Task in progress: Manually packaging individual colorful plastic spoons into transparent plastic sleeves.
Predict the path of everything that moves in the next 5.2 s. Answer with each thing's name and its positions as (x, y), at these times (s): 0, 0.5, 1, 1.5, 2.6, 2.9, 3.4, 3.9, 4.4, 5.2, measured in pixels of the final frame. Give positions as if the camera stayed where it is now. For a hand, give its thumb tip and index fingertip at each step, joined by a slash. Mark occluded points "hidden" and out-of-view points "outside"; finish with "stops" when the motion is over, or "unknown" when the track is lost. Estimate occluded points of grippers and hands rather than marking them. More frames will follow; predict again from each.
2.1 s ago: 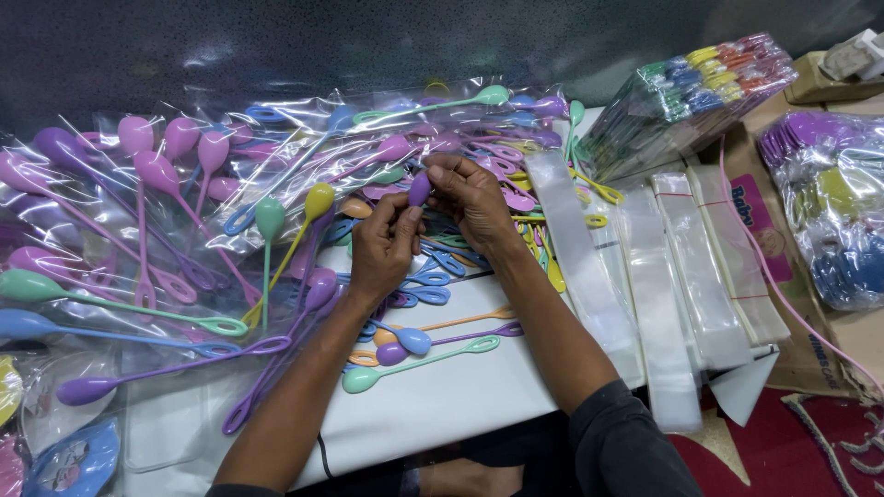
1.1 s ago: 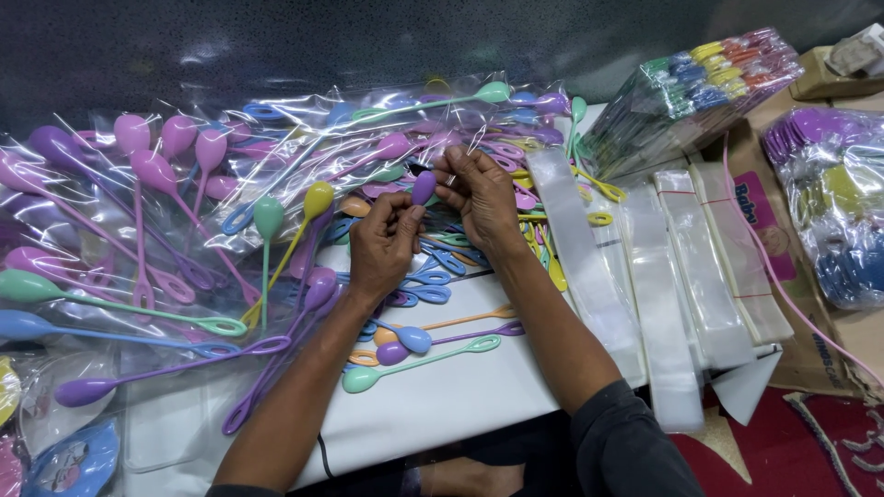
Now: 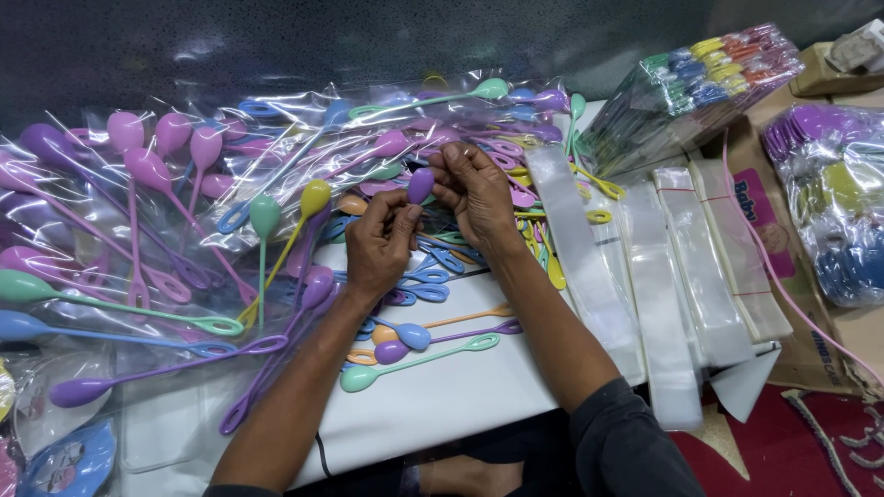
purple plastic spoon: (416, 196) (419, 199) (409, 196) (414, 198) (417, 202) (416, 201) (412, 201) (411, 198) (421, 197) (455, 150)
clear plastic sleeve: (463, 124) (461, 126) (449, 125) (452, 127) (443, 132) (441, 132) (439, 135) (437, 135) (461, 120) (509, 105)
left hand: (411, 204)/(417, 202) (416, 207)/(420, 203) (405, 203)/(412, 199) (411, 206)/(411, 188) (419, 216)/(408, 182) (419, 213)/(408, 180) (415, 212)/(404, 181) (414, 211)/(403, 181) (413, 208)/(403, 192) (384, 196)/(383, 184)
right hand: (454, 149)/(452, 152) (454, 150)/(452, 159) (451, 153)/(449, 160) (454, 154)/(450, 158) (456, 153)/(445, 155) (455, 152)/(443, 155) (454, 153)/(442, 156) (443, 158)/(433, 153) (448, 149)/(446, 147) (475, 138)/(475, 143)

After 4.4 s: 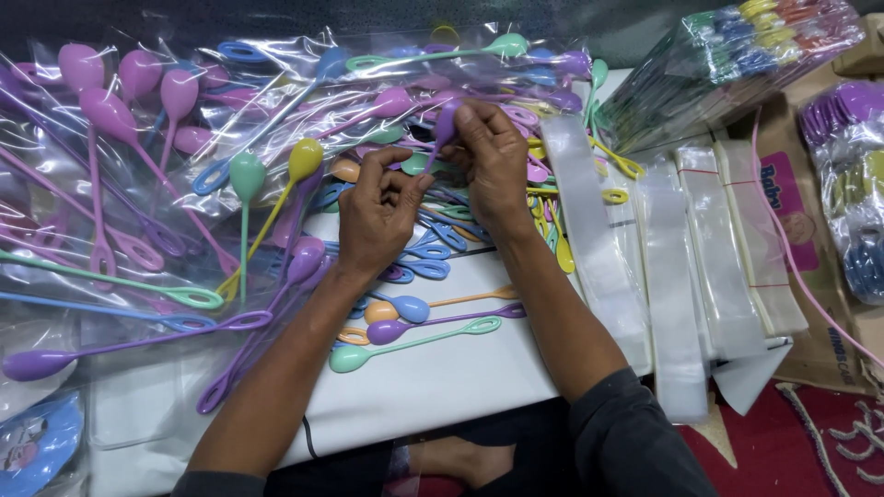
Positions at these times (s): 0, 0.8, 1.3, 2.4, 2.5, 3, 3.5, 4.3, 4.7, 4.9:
purple plastic spoon: (430, 163) (471, 111) (473, 121) (487, 115) (486, 115) (491, 115) (490, 116) (517, 93) (485, 95) (479, 92)
clear plastic sleeve: (481, 76) (535, 63) (506, 99) (494, 106) (493, 106) (498, 106) (497, 105) (520, 88) (491, 86) (485, 82)
left hand: (422, 175)/(411, 156) (390, 159)/(389, 146) (376, 155)/(379, 135) (393, 157)/(386, 140) (394, 157)/(385, 139) (393, 158)/(391, 145) (393, 157)/(385, 138) (403, 167)/(411, 142) (377, 157)/(388, 140) (378, 159)/(363, 141)
right hand: (463, 109)/(460, 106) (493, 99)/(492, 104) (496, 100)/(469, 94) (447, 121)/(429, 120) (447, 121)/(429, 120) (446, 124)/(430, 120) (447, 123)/(430, 117) (426, 130)/(417, 140) (479, 104)/(451, 105) (475, 109)/(460, 112)

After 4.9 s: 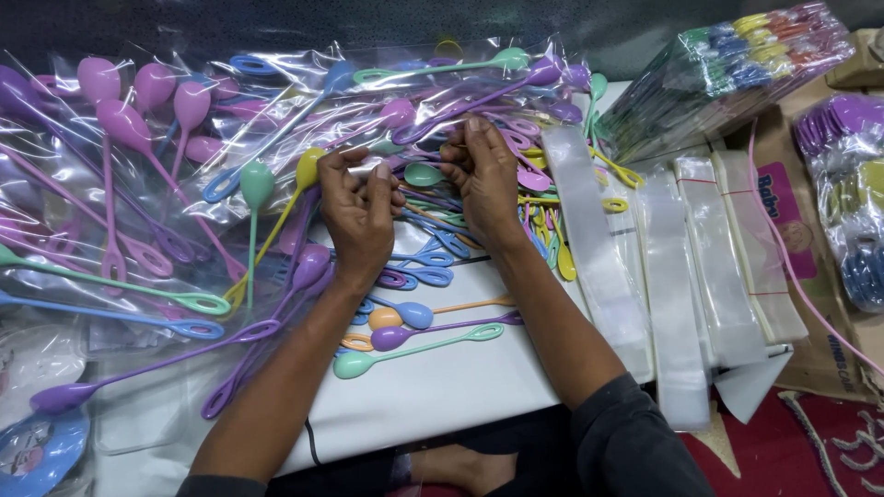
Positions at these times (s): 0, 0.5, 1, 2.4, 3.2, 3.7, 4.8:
purple plastic spoon: (478, 104) (462, 85) (453, 134) (452, 108) (457, 120) stops
clear plastic sleeve: (483, 94) (472, 83) (466, 126) (457, 102) (464, 114) stops
blue plastic spoon: hidden hidden hidden (394, 215) (393, 205) (350, 178) (451, 273)
left hand: (381, 168)/(366, 151) (427, 183)/(425, 182) (421, 182)/(426, 174) (449, 222)/(445, 218) (416, 234)/(435, 193) (339, 168)/(368, 172) (463, 327)/(468, 321)
right hand: (474, 120)/(459, 122) (463, 130)/(454, 108) (462, 129)/(445, 150) (488, 119)/(474, 100) (448, 134)/(426, 132) (460, 126)/(430, 132) (453, 129)/(429, 134)

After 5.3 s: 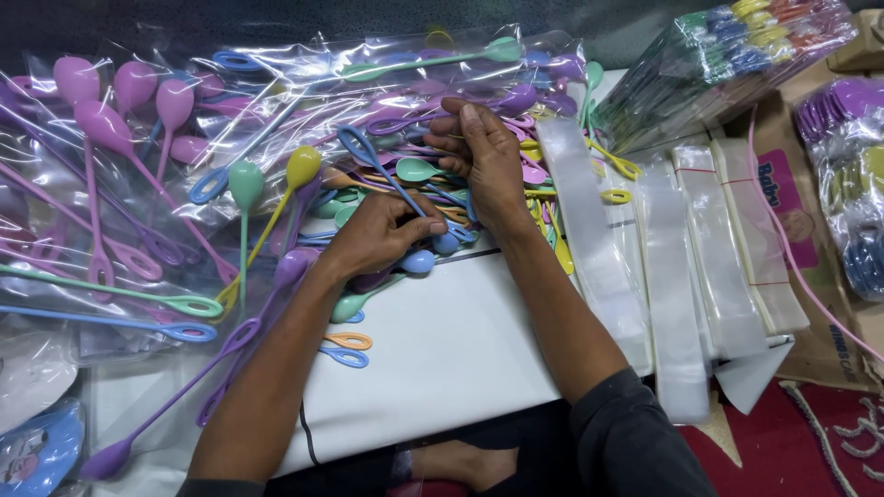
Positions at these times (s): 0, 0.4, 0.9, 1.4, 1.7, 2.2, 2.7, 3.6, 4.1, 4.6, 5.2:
blue plastic spoon: (398, 189) (311, 183) (359, 231) (357, 231) (359, 234) (359, 235) (357, 231) (354, 219) (376, 203) stops
clear plastic sleeve: hidden (456, 116) (454, 111) (454, 107) (454, 110) (453, 107) (441, 106) (462, 103) (438, 128) (428, 116) (438, 125)
left hand: (434, 233)/(439, 236) (379, 158)/(385, 152) (405, 179)/(400, 171) (398, 175)/(395, 168) (403, 182)/(398, 175) (401, 181)/(396, 174) (397, 178)/(392, 171) (379, 166)/(379, 144) (438, 193)/(390, 140) (389, 169)/(390, 155) (402, 168)/(388, 148)
right hand: (471, 109)/(449, 102) (441, 130)/(438, 109) (449, 122)/(446, 108) (442, 128)/(439, 105) (450, 122)/(451, 110) (451, 121)/(447, 110) (439, 126)/(429, 105) (426, 133)/(435, 86) (428, 156)/(404, 131) (441, 137)/(454, 80) (461, 123)/(450, 102)

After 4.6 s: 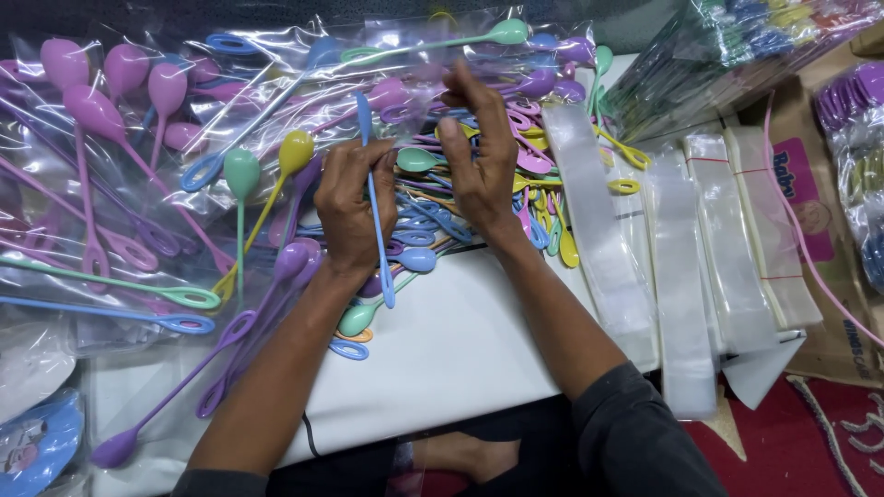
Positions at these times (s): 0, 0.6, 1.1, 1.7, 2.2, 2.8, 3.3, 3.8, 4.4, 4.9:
blue plastic spoon: (376, 204) (373, 201) (376, 221) (398, 234) (386, 239) (374, 239) (360, 231) (362, 231) (366, 229) (368, 212)
clear plastic sleeve: (431, 104) (441, 113) (465, 103) (464, 93) (464, 94) (465, 95) (459, 96) (460, 97) (456, 96) (448, 91)
left hand: (390, 159)/(391, 144) (404, 158)/(388, 137) (394, 175)/(389, 143) (421, 182)/(428, 160) (419, 184)/(426, 164) (413, 184)/(414, 167) (410, 182)/(409, 165) (412, 183)/(414, 168) (409, 179)/(412, 162) (406, 167)/(402, 143)
right hand: (444, 125)/(458, 64) (466, 110)/(454, 89) (459, 110)/(475, 72) (464, 99)/(454, 94) (450, 112)/(443, 98) (453, 110)/(446, 108) (451, 106)/(444, 112) (448, 107)/(441, 113) (447, 106)/(439, 114) (434, 123)/(423, 124)

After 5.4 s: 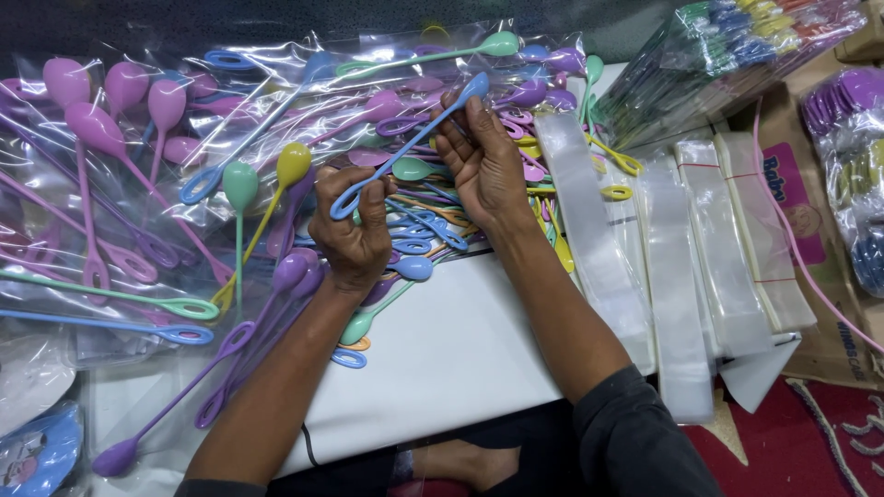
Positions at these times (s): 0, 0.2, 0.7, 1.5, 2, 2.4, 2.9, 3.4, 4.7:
blue plastic spoon: (410, 145) (420, 133) (418, 137) (462, 97) (469, 102) (477, 98) (486, 102) (472, 106) (483, 93)
clear plastic sleeve: (477, 76) (466, 65) (488, 73) (488, 77) (494, 85) (497, 85) (500, 91) (495, 90) (493, 87)
left hand: (376, 180)/(368, 173) (395, 177)/(385, 165) (365, 165)/(371, 169) (373, 160)/(373, 150) (379, 161)/(378, 149) (397, 166)/(387, 146) (399, 169)/(385, 152) (396, 168)/(382, 148) (382, 166)/(391, 142)
right hand: (478, 106)/(456, 100) (446, 122)/(431, 111) (484, 106)/(466, 104) (438, 124)/(432, 119) (446, 122)/(440, 115) (443, 121)/(438, 111) (443, 123)/(446, 115) (441, 133)/(448, 130) (478, 109)/(461, 107)

